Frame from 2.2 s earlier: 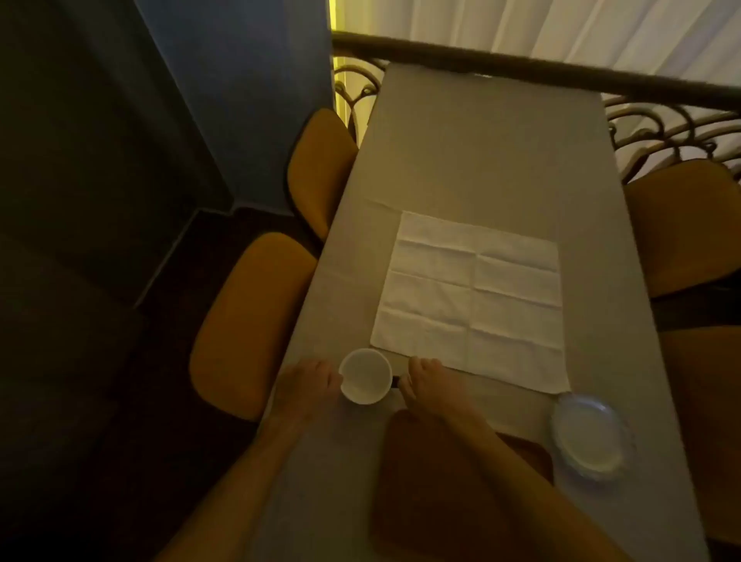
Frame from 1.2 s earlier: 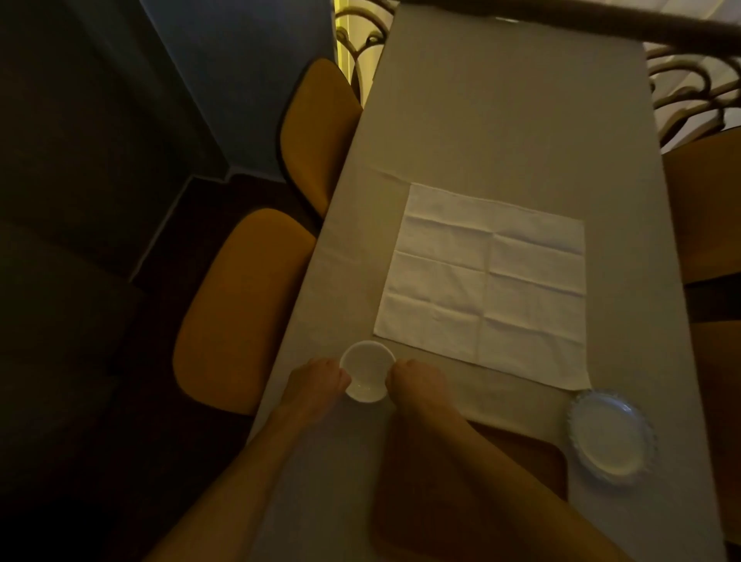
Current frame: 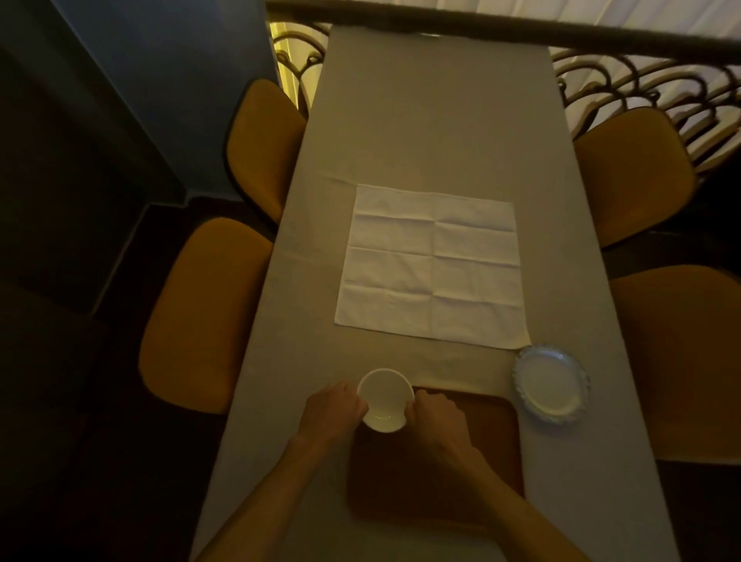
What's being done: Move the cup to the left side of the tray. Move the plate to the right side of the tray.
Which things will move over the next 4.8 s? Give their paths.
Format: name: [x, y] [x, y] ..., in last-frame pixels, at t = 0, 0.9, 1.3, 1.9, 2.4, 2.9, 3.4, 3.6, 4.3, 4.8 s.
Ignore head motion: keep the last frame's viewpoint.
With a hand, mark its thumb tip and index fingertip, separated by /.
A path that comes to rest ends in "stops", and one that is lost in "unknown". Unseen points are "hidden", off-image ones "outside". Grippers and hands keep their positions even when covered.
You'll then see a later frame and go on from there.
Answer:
left hand: [355, 398]/[350, 405] [352, 396]/[348, 408] [349, 395]/[346, 407] [377, 427]/[369, 436] [441, 443]/[441, 451] [503, 425]/[508, 426] [509, 399]/[511, 394] [506, 416]/[513, 399] [517, 371]/[512, 376] [509, 361]/[508, 371]
right hand: [410, 404]/[416, 413] [404, 404]/[411, 412] [408, 405]/[414, 416] [442, 432]/[450, 436] [532, 460]/[539, 464] [605, 434]/[613, 440] [608, 414]/[616, 413] [607, 425]/[615, 414] [590, 393]/[589, 401] [597, 380]/[603, 396]

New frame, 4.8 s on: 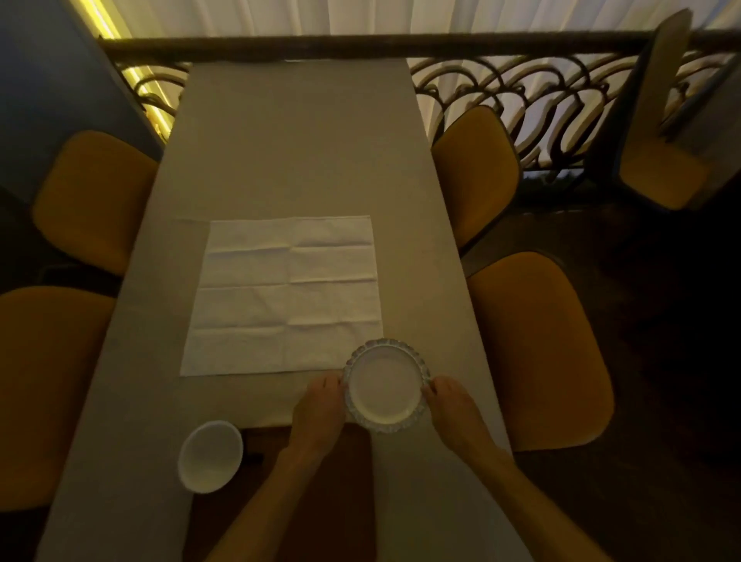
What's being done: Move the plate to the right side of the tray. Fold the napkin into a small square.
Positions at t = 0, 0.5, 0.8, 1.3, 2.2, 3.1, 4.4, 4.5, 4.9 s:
white plate with patterned rim: [386, 386] [342, 444] [340, 462] [337, 468] [342, 465] [349, 460] stops
left hand: [338, 385]/[340, 396] [291, 453]/[293, 460] [287, 470]/[288, 475] [283, 474]/[284, 487] [290, 470]/[286, 486] [275, 469]/[273, 478] [227, 374]/[218, 377] [230, 352]/[222, 356] [254, 294]/[252, 298]
right hand: [426, 388]/[432, 404] [379, 440]/[386, 459] [375, 461]/[378, 481] [365, 463]/[366, 466] [367, 469]/[363, 464] [388, 450]/[395, 464] [321, 376]/[329, 376] [320, 359]/[329, 360] [316, 324]/[323, 325]

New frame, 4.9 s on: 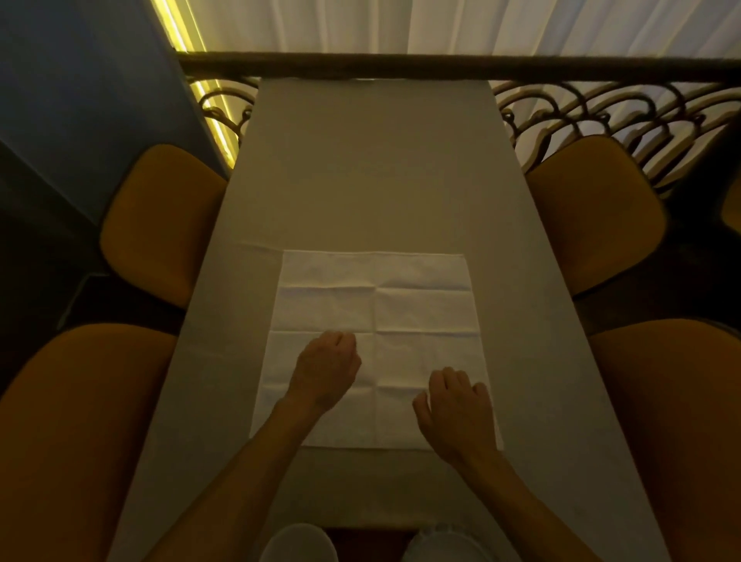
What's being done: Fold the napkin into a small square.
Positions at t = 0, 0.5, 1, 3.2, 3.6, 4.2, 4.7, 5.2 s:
white cloth napkin: [375, 334] [375, 334] [375, 334] [376, 335] [374, 337] [393, 332] [404, 370] [407, 361]
left hand: [351, 353]/[346, 356] [372, 370]/[383, 358] [368, 379]/[374, 366] [378, 255]/[375, 252] [374, 245]/[371, 244] [347, 241]/[354, 236] [308, 249]/[308, 242] [259, 269]/[254, 269]
right hand: [426, 397]/[436, 400] [418, 390]/[427, 392] [450, 402]/[458, 401] [366, 433]/[376, 451] unknown

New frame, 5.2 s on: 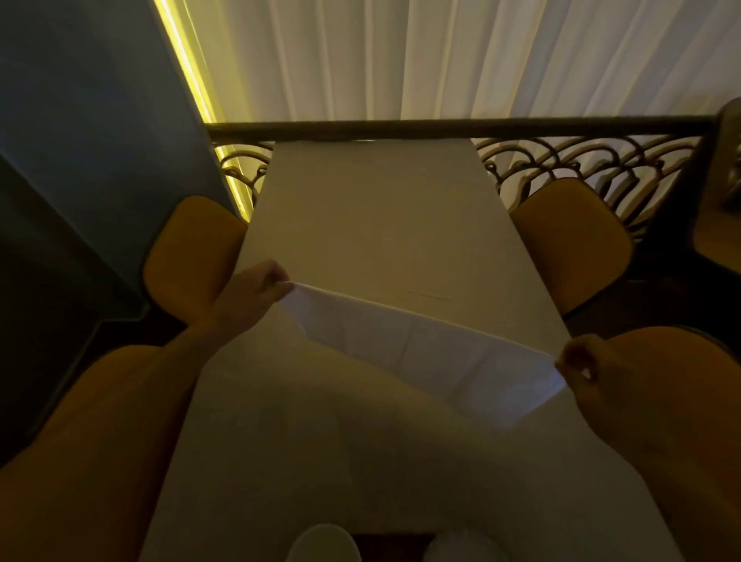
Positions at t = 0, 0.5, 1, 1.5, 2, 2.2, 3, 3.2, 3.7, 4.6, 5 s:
white cloth napkin: [417, 351] [405, 415] [397, 411] [397, 410] [397, 410] [397, 410] [398, 412] [397, 413] [397, 412] [344, 406] [334, 405]
left hand: [289, 285]/[285, 285] [282, 347]/[279, 347] [308, 354]/[304, 341] [383, 378]/[384, 362] [396, 362]/[400, 356] [401, 362]/[401, 356] [399, 362]/[401, 351] [399, 362]/[396, 358] [371, 372]/[370, 357] [293, 407]/[296, 385] [296, 378]/[299, 381]
right hand: [557, 366]/[561, 358] [547, 367]/[534, 366] [496, 363]/[493, 360] [484, 401]/[510, 393] [409, 450]/[423, 452] [382, 456]/[403, 455] [407, 454]/[420, 462] [473, 458]/[512, 467] [495, 439]/[506, 452] [298, 405]/[307, 418] [323, 401]/[322, 412]

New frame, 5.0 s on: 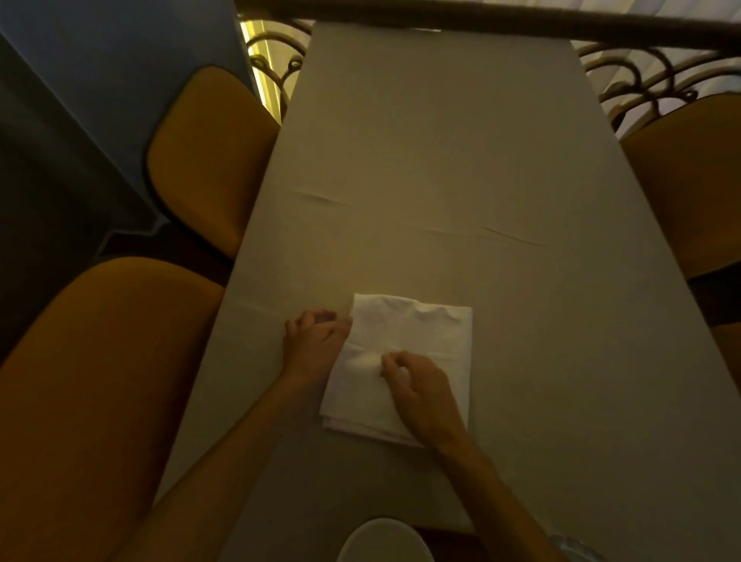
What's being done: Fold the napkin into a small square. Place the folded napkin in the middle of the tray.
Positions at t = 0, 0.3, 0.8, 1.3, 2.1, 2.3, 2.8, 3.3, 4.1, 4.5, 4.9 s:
white cloth napkin: [401, 365] [402, 368] [428, 368] [430, 370] [497, 349] [478, 348] [434, 371] [431, 371] [461, 374] [512, 442] outside
left hand: [345, 323]/[345, 326] [368, 301]/[352, 307] [374, 313]/[363, 302] [376, 363]/[371, 318] [446, 332]/[450, 333] [441, 316]/[473, 330] [410, 369]/[390, 326] [412, 373]/[410, 333] [432, 346]/[428, 342] [468, 379]/[455, 383] outside/[465, 555]
right hand: [386, 359]/[382, 372] [458, 360]/[480, 357] [490, 360]/[499, 362] [474, 360]/[487, 359] [514, 315]/[493, 312] [486, 315]/[468, 305] [451, 373]/[470, 357] [445, 365]/[459, 370] [473, 358]/[471, 351] [515, 453]/[517, 390] outside/[546, 552]

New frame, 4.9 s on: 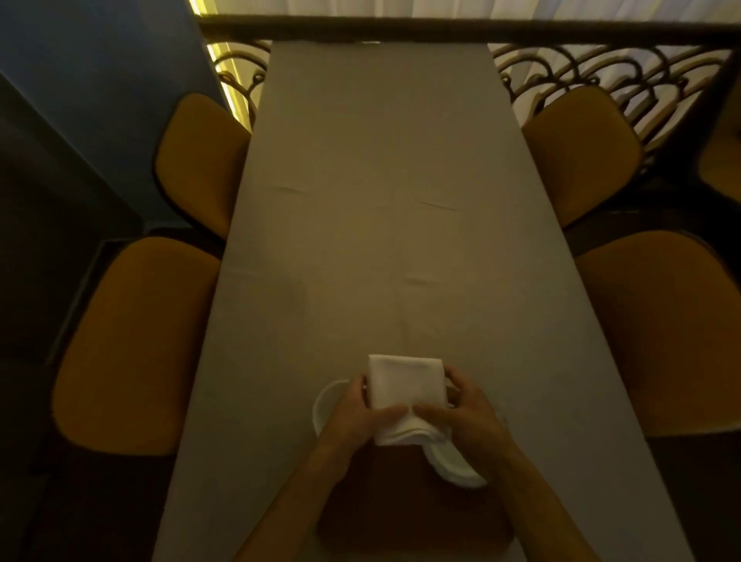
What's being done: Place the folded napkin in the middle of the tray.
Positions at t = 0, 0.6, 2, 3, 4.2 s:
white cup with dark handle: [331, 408] [331, 408] [331, 408] [331, 408] [346, 427]
white cloth napkin: [408, 396] [402, 501] [394, 498] [389, 504] [389, 504]
left hand: [407, 407]/[384, 381] [384, 519]/[373, 489] [380, 516]/[367, 461] [310, 410]/[302, 420] [318, 416]/[309, 433]
right hand: [412, 407]/[425, 368] [426, 504]/[420, 501] [407, 518]/[410, 460] [394, 428]/[400, 444] [367, 405]/[382, 429]

